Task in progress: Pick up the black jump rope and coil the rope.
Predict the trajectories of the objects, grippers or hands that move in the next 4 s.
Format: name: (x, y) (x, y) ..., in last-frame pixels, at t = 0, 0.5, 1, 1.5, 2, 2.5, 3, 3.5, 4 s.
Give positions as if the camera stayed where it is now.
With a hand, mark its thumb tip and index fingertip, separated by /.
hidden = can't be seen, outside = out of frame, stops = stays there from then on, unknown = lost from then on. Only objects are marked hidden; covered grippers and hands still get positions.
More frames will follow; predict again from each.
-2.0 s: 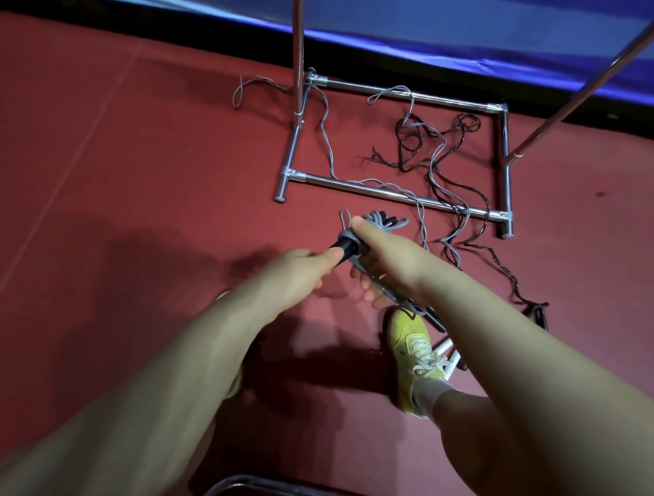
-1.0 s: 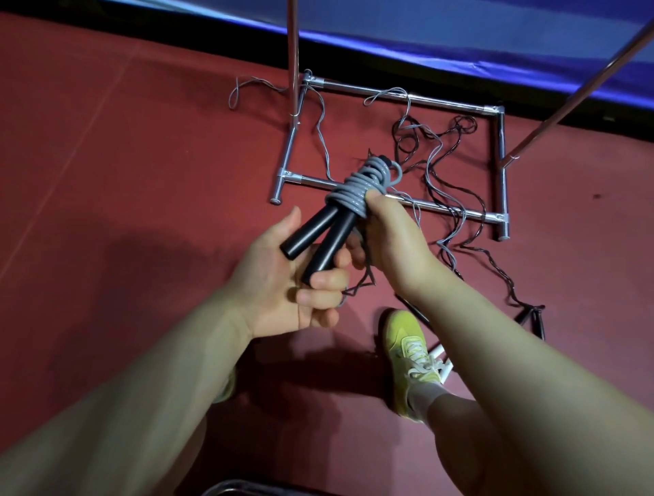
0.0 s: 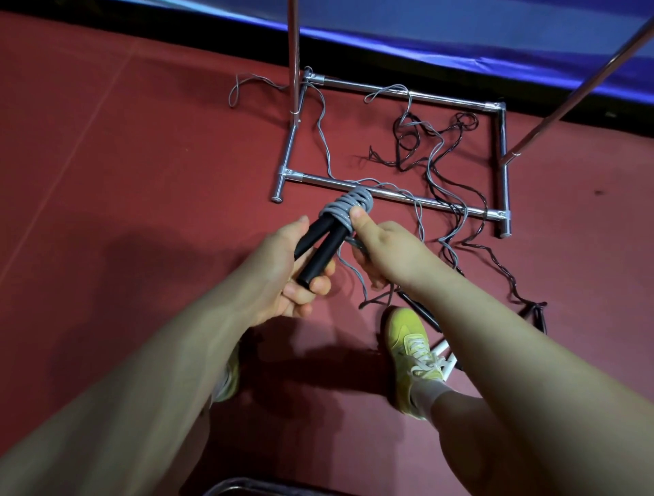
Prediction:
black-handled jump rope with gray cord: (338, 220) (341, 234) (345, 244) (357, 217) (359, 216) (357, 218) (342, 227) (355, 214) (424, 198)
left hand: (311, 214)/(333, 269) (328, 232)/(330, 284) (342, 259)/(314, 291) (346, 231)/(370, 287) (336, 220)/(378, 269) (334, 221)/(363, 265) (334, 227)/(346, 263) (341, 256)/(333, 253) (381, 193)/(446, 286)
right hand: (351, 204)/(364, 264) (345, 207)/(342, 271) (336, 224)/(344, 281) (358, 203)/(348, 235) (357, 192)/(335, 234) (364, 200)/(335, 239) (350, 213)/(367, 265) (328, 203)/(338, 252) (424, 175)/(407, 215)

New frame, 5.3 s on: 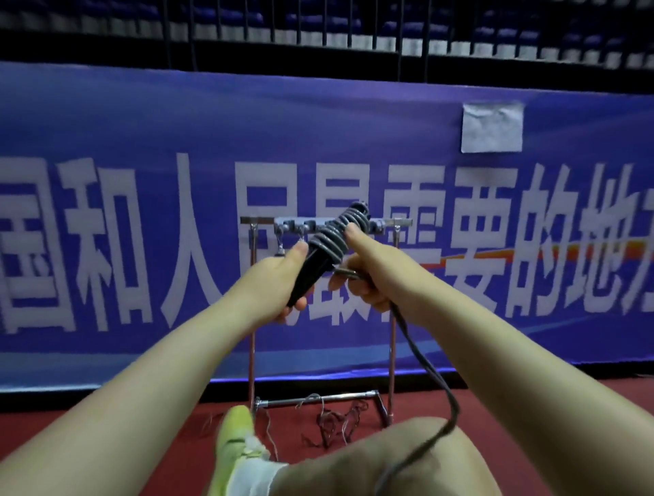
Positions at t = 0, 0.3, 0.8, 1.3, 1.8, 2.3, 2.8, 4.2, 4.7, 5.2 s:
black-handled jump rope with gray cord: (328, 245) (354, 218) (380, 197) (403, 149) (380, 178) (392, 177) (398, 153) (365, 200) (368, 214) (345, 221)
left hand: (306, 238)/(317, 285) (340, 222)/(340, 250) (366, 217)/(362, 235) (361, 157)/(406, 220) (353, 171)/(383, 237) (363, 178)/(360, 228) (353, 163)/(411, 242) (347, 199)/(327, 253) (373, 247)/(354, 275) (350, 254)/(342, 272)
right hand: (345, 223)/(329, 287) (359, 198)/(341, 249) (372, 193)/(375, 220) (405, 155)/(383, 188) (386, 174)/(393, 233) (366, 166)/(377, 236) (387, 169)/(364, 195) (368, 220)/(338, 258) (363, 211)/(360, 244) (353, 208)/(350, 265)

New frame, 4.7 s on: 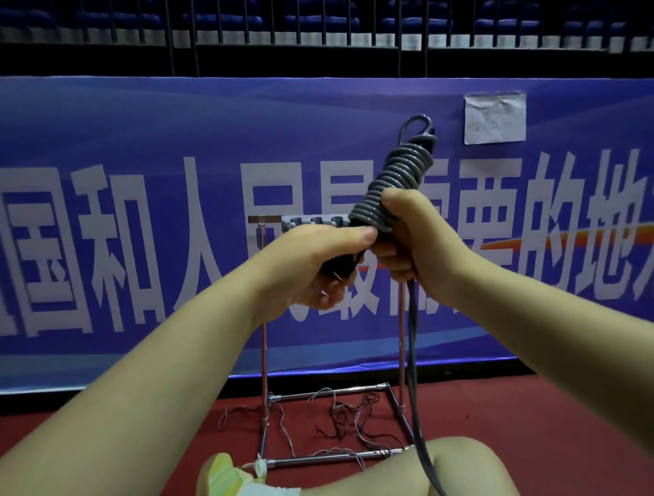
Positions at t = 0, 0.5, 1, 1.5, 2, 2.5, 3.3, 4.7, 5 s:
black-handled jump rope with gray cord: (378, 205) (356, 213) (354, 244) (356, 253) (362, 252) (329, 250) (329, 247) (340, 258) (336, 257)
left hand: (384, 235)/(367, 263) (363, 243)/(355, 261) (358, 276)/(337, 282) (342, 242)/(355, 308) (350, 253)/(333, 296) (329, 265)/(303, 277) (298, 226)/(345, 299) (343, 266)/(329, 301) (337, 276)/(325, 301)
right hand: (374, 202)/(371, 233) (363, 200)/(362, 254) (355, 227)/(358, 284) (356, 234)/(364, 295) (346, 234)/(347, 293) (326, 243)/(348, 284) (341, 243)/(344, 269) (340, 237)/(356, 280) (340, 241)/(349, 290)

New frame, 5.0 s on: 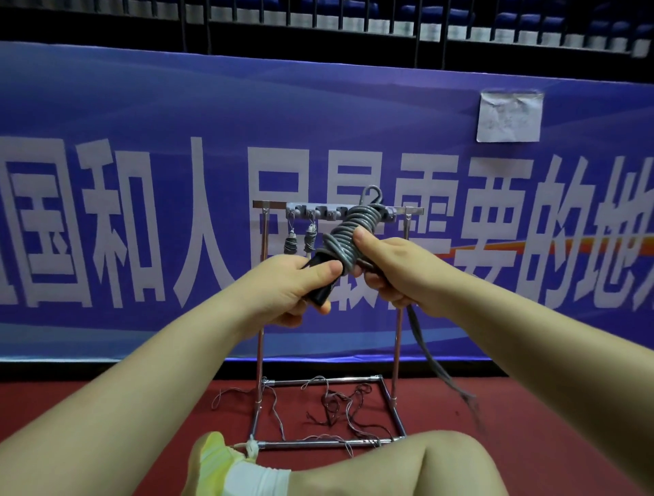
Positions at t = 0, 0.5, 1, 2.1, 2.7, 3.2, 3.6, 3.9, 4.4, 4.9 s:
black-handled jump rope with gray cord: (344, 243) (349, 256) (364, 277) (335, 260) (346, 273) (351, 272) (363, 275) (350, 282) (337, 289) (344, 298)
left hand: (344, 263)/(330, 286) (330, 230)/(362, 311) (362, 266)/(348, 321) (336, 263)/(310, 293) (335, 239)/(355, 321) (353, 264)/(326, 302) (367, 279)/(357, 316) (359, 298)/(330, 316) (302, 263)/(354, 328) (342, 294)/(330, 330)
right hand: (349, 227)/(355, 277) (366, 220)/(371, 283) (366, 242)/(374, 298) (340, 240)/(352, 280) (363, 252)/(377, 284) (360, 246)/(352, 302) (369, 251)/(367, 294) (364, 255)/(359, 308) (359, 262)/(367, 301) (346, 271)/(356, 323)

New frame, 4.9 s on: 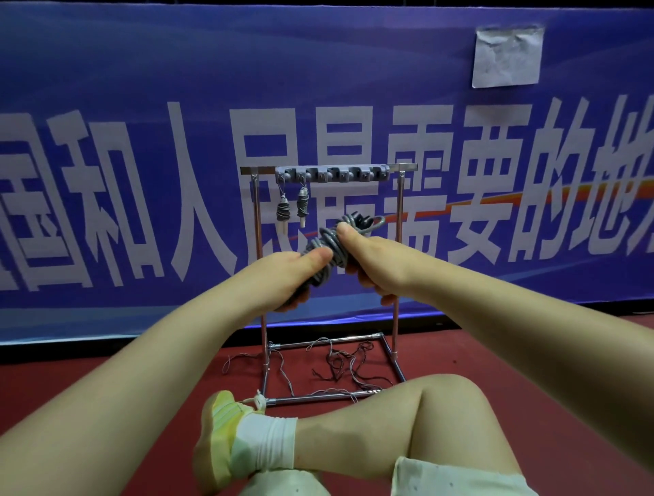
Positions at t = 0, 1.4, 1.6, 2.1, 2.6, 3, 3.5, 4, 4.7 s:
black-handled jump rope with gray cord: (332, 248) (310, 262) (319, 264) (348, 329) (360, 328) (355, 329) (349, 331) (346, 343) (329, 344)
left hand: (330, 245)/(320, 283) (319, 253)/(328, 246) (337, 277)/(335, 237) (384, 327)/(359, 278) (397, 345)/(384, 266) (391, 355)/(384, 278) (377, 363)/(379, 275) (376, 373)/(384, 292) (345, 352)/(339, 272)
right hand: (332, 220)/(346, 273) (368, 244)/(376, 261) (358, 253)/(347, 250) (404, 287)/(383, 280) (405, 285)/(393, 275) (406, 293)/(395, 286) (383, 297)/(382, 299) (374, 298)/(357, 297) (366, 292)/(349, 306)

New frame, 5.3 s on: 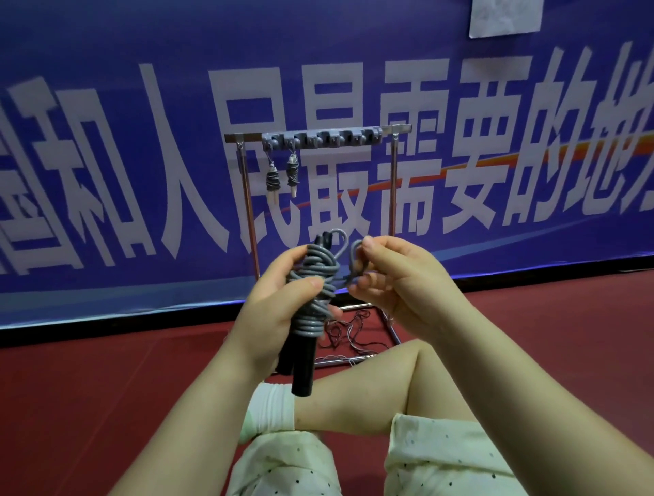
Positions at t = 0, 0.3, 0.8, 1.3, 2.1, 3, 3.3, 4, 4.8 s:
black-handled jump rope with gray cord: (311, 301) (309, 293) (308, 292) (315, 292) (312, 298) (324, 309) (311, 312) (313, 267) (298, 164)
left hand: (321, 284)/(327, 251) (311, 264)/(336, 254) (319, 284)/(312, 245) (330, 287)/(313, 225) (332, 310)/(336, 238) (325, 320)/(331, 246) (335, 296)/(328, 241) (319, 244)/(329, 243) (300, 156)/(304, 161)
right hand: (359, 244)/(351, 257) (377, 230)/(370, 250) (347, 249)/(335, 243) (344, 245)/(330, 232) (342, 252)/(335, 242) (347, 247)/(323, 248) (329, 239)/(329, 248) (333, 198)/(338, 210) (318, 137)/(297, 151)

